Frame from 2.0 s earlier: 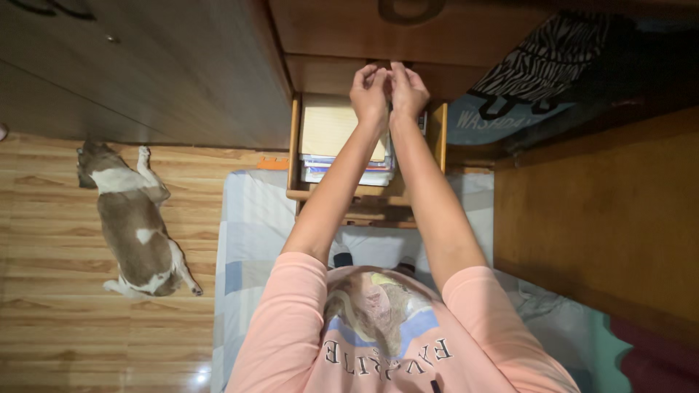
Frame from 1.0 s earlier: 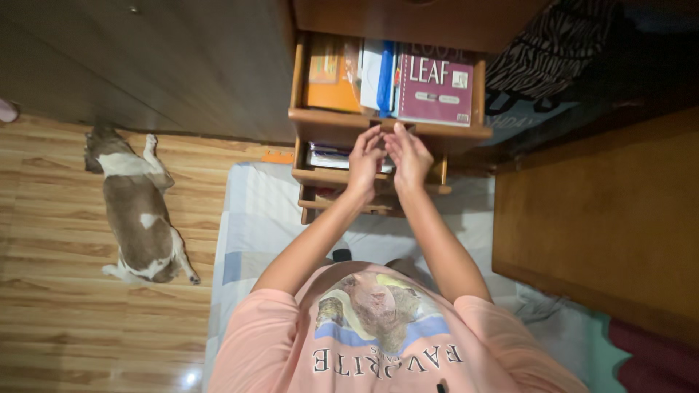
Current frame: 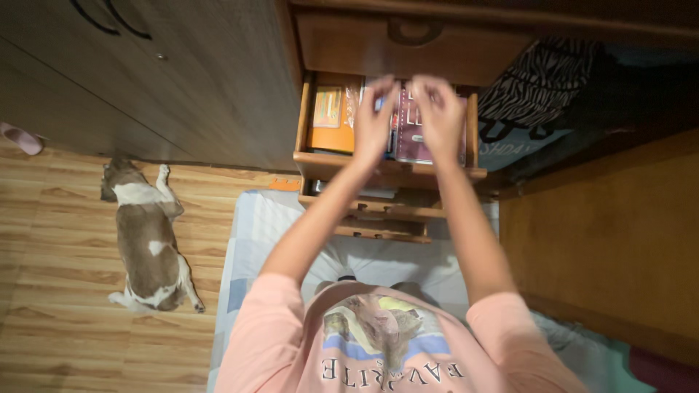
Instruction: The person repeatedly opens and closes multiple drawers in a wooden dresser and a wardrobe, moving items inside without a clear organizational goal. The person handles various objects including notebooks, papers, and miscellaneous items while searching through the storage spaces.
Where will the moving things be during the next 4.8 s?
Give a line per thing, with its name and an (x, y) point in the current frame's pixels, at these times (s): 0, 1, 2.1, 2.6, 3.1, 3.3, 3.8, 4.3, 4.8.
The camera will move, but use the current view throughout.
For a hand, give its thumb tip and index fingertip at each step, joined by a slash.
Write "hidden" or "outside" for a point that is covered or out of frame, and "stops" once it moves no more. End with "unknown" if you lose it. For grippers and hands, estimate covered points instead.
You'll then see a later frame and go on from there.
wooden drawer with cables and clutter: (410, 49) (399, 44) (397, 68) (363, 13) outside outside stops
gray-brown wardrobe door: (82, 98) (82, 98) (82, 98) (82, 98) (82, 98) (82, 98) (82, 98) (82, 98) outside
left hand: (396, 91)/(393, 80) (398, 62)/(385, 28) (393, 145)/(380, 96) (369, 97)/(352, 43) (361, 67)/(348, 23) (322, 75)/(320, 49) outside outside outside
right hand: (417, 88)/(416, 80) (411, 26)/(403, 42) (411, 101)/(400, 115) (386, 49)/(377, 61) outside outside outside outside outside

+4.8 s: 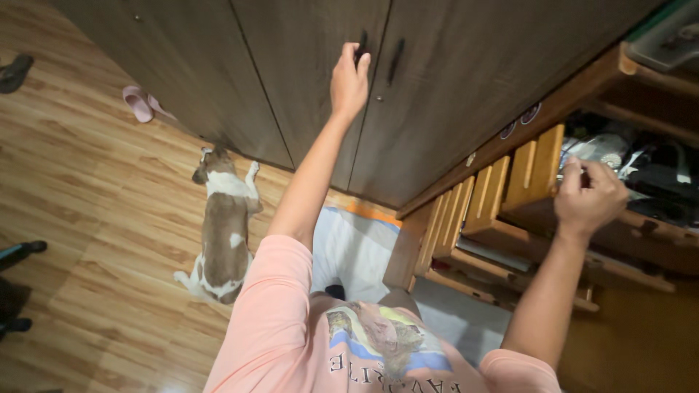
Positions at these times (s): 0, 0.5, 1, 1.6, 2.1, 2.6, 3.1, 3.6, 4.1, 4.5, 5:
gray-brown wardrobe door: (311, 82) (296, 85) (251, 86) (170, 60) (155, 37) (157, 40) (152, 36) (165, 34) (214, 23) (211, 32) (184, 74)
gray-brown wardrobe door: (475, 76) (475, 76) (475, 76) (475, 76) (475, 76) (465, 100) (466, 99) (481, 97) (571, 177) (577, 202) (547, 190)
left hand: (366, 54)/(357, 49) (338, 87)/(319, 77) (297, 95)/(262, 88) (199, 96)/(160, 85) (173, 98)/(160, 92) (172, 101)/(163, 95) (172, 104)/(160, 97) (174, 111)/(148, 105) (202, 104)/(190, 93) (193, 114)/(168, 109) (176, 150)/(161, 148)
right hand: (576, 170)/(576, 163) (556, 173)/(555, 168) (533, 168)/(531, 167) (537, 175)/(534, 170) (467, 172)/(468, 177) (388, 106)/(401, 97) (379, 114)/(390, 110) (391, 160)/(404, 159) (431, 225)/(460, 219) (478, 243)/(494, 244) (491, 235)/(524, 231)

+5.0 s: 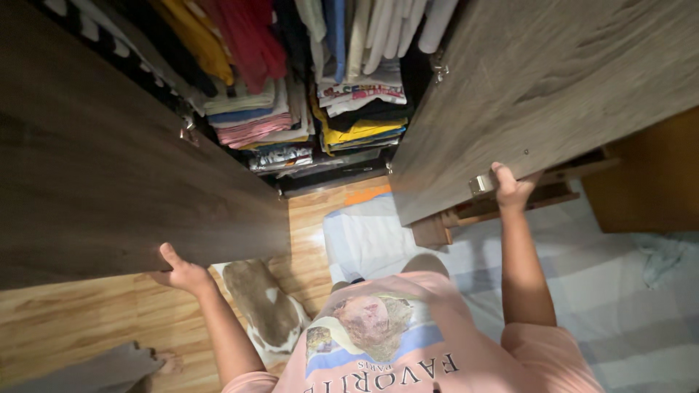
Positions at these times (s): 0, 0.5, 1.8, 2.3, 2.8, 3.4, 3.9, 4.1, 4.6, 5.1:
gray-brown wardrobe door: (126, 180) (172, 162) (632, 216) stops
gray-brown wardrobe door: (535, 98) (548, 116) (578, 143) stops
brown wooden cabinet door: (650, 180) (650, 180) (650, 180) (650, 180) (650, 180) outside outside outside outside outside
left hand: (164, 247)/(152, 250) (201, 222)/(169, 240) (646, 229)/(670, 220) outside outside outside outside outside outside outside
right hand: (500, 167)/(533, 146) (492, 180)/(512, 166) (611, 298)/(603, 291) (668, 287)/(659, 279) outside unknown

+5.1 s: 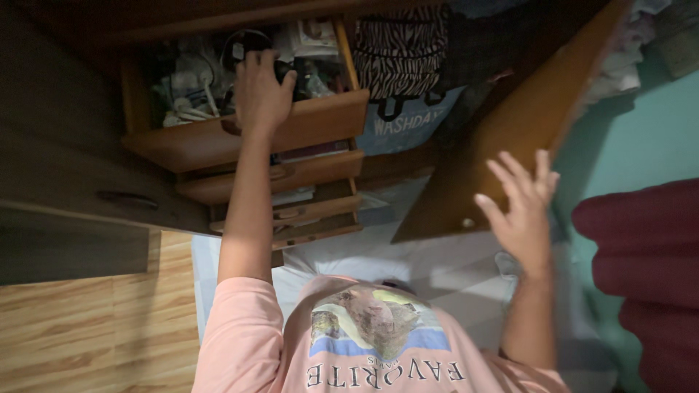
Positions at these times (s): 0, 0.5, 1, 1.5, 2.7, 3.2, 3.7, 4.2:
brown wooden cabinet door: (508, 142) (481, 99) (475, 71) (463, 55) (487, 122) (610, 181) (656, 186) outside
left hand: (292, 75)/(273, 53) (296, 72)/(279, 51) (293, 72)/(278, 56) (280, 64)/(274, 54) (292, 113)/(274, 80) (298, 111)/(283, 83) (305, 112)/(293, 89) (309, 122)/(289, 93)
right hand: (477, 197)/(492, 164) (399, 148)/(408, 131) (386, 95)/(385, 68) (375, 70)/(370, 35) (424, 144)/(449, 138) (530, 215)/(545, 227) (553, 225)/(562, 230) (462, 195)/(475, 156)

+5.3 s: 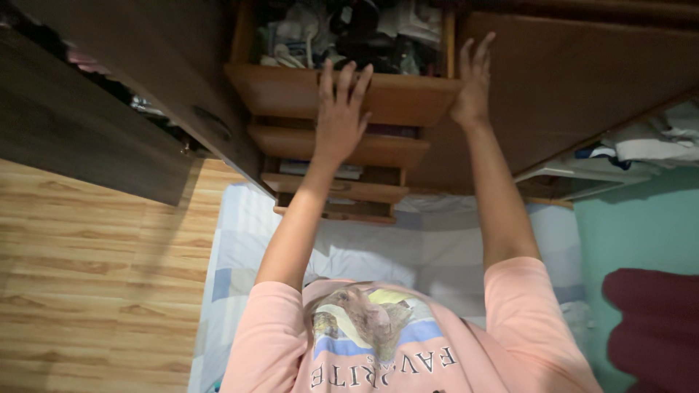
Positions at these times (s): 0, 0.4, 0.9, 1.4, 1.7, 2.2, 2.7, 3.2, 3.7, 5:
wooden drawer with cables and clutter: (347, 60) (347, 60) (347, 60) (347, 60) (347, 60) (347, 60) (347, 60) (347, 60) (338, 49) (325, 21)
gray-brown wardrobe door: (175, 71) (175, 71) (182, 50) (122, 52) (94, 51) (99, 0) outside (142, 20) stops
brown wooden cabinet door: (535, 98) (529, 101) (505, 73) stops
left hand: (369, 113)/(369, 67) (349, 116)/(348, 73) (214, 88)/(176, 49) (146, 98)/(108, 59) (81, 84)/(26, 61) (5, 1)/outside outside (260, 81)/(233, 27) (311, 81)/(227, 65) outside
right hand: (448, 88)/(471, 34) (456, 76)/(472, 42) (372, 58)/(379, 43) (349, 47)/(357, 35) (346, 48)/(356, 37) (351, 64)/(364, 53) (350, 65)/(367, 56) (361, 64)/(372, 50) (397, 90)/(405, 97) (364, 14)/(369, 22)

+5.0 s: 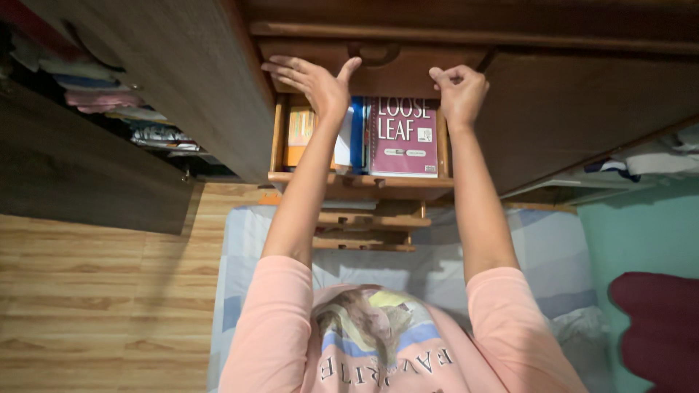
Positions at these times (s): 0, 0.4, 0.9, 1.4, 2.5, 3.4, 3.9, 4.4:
wooden drawer with notebooks: (366, 147) (366, 147) (366, 147) (395, 168) (369, 79) (391, 66) stops
wooden drawer with cables and clutter: (377, 68) (394, 55) stops
wooden drawer with papers and index cards: (360, 214) (360, 214) (360, 214) (360, 214) (360, 214) (360, 214) (384, 126) (384, 104)
left hand: (360, 60)/(277, 62) (348, 83)/(287, 59) (347, 186)/(298, 175) (356, 202)/(312, 195) (328, 98)/(303, 82) (329, 195)/(317, 184) (344, 185)/(331, 177) (346, 135)/(326, 135)
right hand: (434, 71)/(439, 78) (460, 80)/(462, 83) (452, 192)/(454, 194) (446, 191)/(449, 196) (427, 83)/(427, 93) (440, 206)/(439, 204) (439, 188)/(438, 179) (441, 134)/(426, 130)

